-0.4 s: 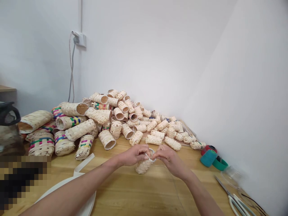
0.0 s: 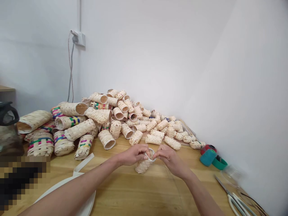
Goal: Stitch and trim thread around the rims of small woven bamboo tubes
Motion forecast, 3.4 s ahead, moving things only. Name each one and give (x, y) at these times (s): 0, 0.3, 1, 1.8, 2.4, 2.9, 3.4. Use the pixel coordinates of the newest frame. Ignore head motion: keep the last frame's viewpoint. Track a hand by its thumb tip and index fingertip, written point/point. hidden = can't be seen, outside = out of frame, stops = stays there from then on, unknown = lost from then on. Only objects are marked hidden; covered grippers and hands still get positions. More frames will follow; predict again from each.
right hand: (156, 154)/(153, 161) (155, 154)/(152, 161) (153, 154)/(152, 163) (154, 155)/(151, 163) (154, 155)/(152, 161) (152, 156)/(152, 162) (154, 152)/(150, 152)

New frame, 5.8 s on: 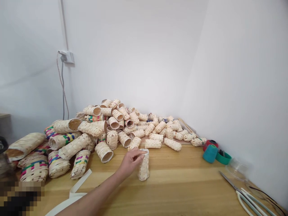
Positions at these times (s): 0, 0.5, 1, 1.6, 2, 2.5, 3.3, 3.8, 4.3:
left hand: (144, 155)/(147, 155) (146, 156)/(149, 155) (143, 153)/(142, 153) (146, 160)/(145, 163) (146, 160)/(147, 163) (146, 160)/(145, 164) (147, 160)/(146, 166) (147, 161)/(147, 166) (146, 157)/(148, 157)

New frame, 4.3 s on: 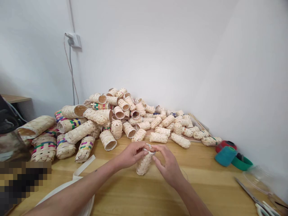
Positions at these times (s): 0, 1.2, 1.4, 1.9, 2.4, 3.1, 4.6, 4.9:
small woven bamboo tube: (144, 162) (140, 141) (143, 143) (148, 153) (142, 149) (142, 150) (139, 139) (135, 136)
left hand: (150, 152)/(152, 152) (135, 134)/(135, 136) (139, 138)/(140, 140) (148, 148)/(149, 150) (142, 141)/(142, 142) (142, 141)/(142, 142) (138, 137)/(138, 138) (131, 131)/(132, 132)
right hand: (154, 156)/(151, 148) (206, 140)/(203, 142) (169, 144)/(169, 142) (154, 151)/(153, 152) (212, 145)/(210, 151) (176, 141)/(177, 136) unknown

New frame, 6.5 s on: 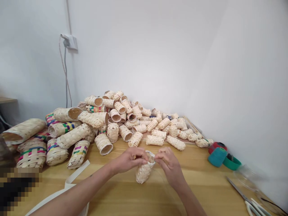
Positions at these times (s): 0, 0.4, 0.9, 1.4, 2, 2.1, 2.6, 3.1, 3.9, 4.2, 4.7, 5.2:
small woven bamboo tube: (145, 170) (145, 170) (145, 170) (145, 171) (145, 172) (145, 172) (145, 172) (146, 173) (147, 173) (146, 173) (142, 170) (143, 161)
thin stitching thread: (165, 188) (165, 189) (168, 191) hidden hidden hidden hidden hidden (177, 195) hidden hidden hidden
left hand: (150, 161)/(149, 166) (151, 165)/(150, 168) (150, 165)/(148, 168) (151, 165)/(150, 169) (152, 167)/(152, 171) (152, 167)/(152, 171) (151, 167)/(151, 171) (153, 169)/(153, 174) (151, 166)/(150, 171) (152, 164)/(149, 167) (149, 159)/(149, 161) (144, 149)/(144, 151)
right hand: (157, 155)/(155, 159) (158, 159)/(154, 161) (157, 161)/(152, 163) (157, 164)/(152, 165) (158, 165)/(154, 168) (158, 164)/(154, 168) (157, 166)/(153, 169) (158, 166)/(155, 173) (153, 162)/(154, 173) (155, 160)/(152, 164) (150, 155)/(149, 157) (152, 150)/(150, 146)

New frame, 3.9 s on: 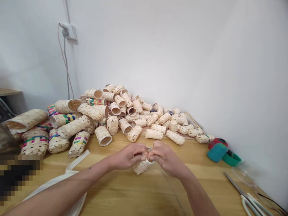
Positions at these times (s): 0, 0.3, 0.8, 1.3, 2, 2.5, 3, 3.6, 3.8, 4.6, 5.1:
small woven bamboo tube: (143, 165) (142, 165) (138, 161) (140, 154) (146, 156) (144, 156) (144, 157) (145, 156) (147, 154) (146, 148) (145, 150)
thin stitching thread: (171, 187) hidden hidden hidden (174, 162) (174, 162) (174, 161) (178, 166) (180, 169) (182, 171) (182, 172)
left hand: (148, 159)/(146, 163) (148, 156)/(146, 159) (146, 152)/(146, 154) (142, 142)/(141, 144) (145, 148)/(146, 151) (145, 150)/(144, 154) (145, 150)/(144, 153) (145, 150)/(144, 154) (145, 150)/(144, 153) (146, 154)/(148, 157) (148, 160)/(153, 160)
right hand: (149, 155)/(150, 165) (152, 153)/(148, 157) (147, 148)/(145, 150) (150, 144)/(148, 140) (147, 150)/(149, 141) (147, 150)/(149, 142) (147, 150)/(148, 142) (147, 150)/(149, 142) (147, 150)/(150, 142) (157, 144)/(155, 140) (152, 148)/(151, 150)

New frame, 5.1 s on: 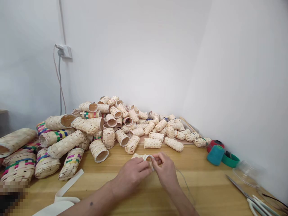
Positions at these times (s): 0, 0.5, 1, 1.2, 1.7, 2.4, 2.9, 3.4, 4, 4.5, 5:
small woven bamboo tube: (144, 161) (149, 158) (142, 160) (141, 159) (144, 163) (145, 168) (147, 173) (148, 182) (144, 161) (141, 159) (145, 163)
thin stitching thread: (184, 180) (184, 179) (184, 179) (183, 180) (183, 180) (180, 179) (180, 182) (182, 185) hidden hidden hidden
left hand: (149, 172)/(154, 171) (146, 167)/(151, 153) (144, 154)/(147, 148) (142, 152)/(146, 149) (148, 162)/(140, 142) (142, 155)/(143, 156) (145, 158)/(144, 163) (148, 162)/(145, 167) (142, 155)/(142, 159) (140, 155)/(141, 158) (142, 158)/(146, 150)
right hand: (151, 157)/(151, 160) (155, 155)/(156, 159) (159, 150)/(154, 151) (156, 152)/(152, 152) (149, 157)/(148, 147) (146, 161)/(146, 150) (148, 162)/(147, 159) (147, 165)/(144, 163) (137, 206)/(134, 210) unknown

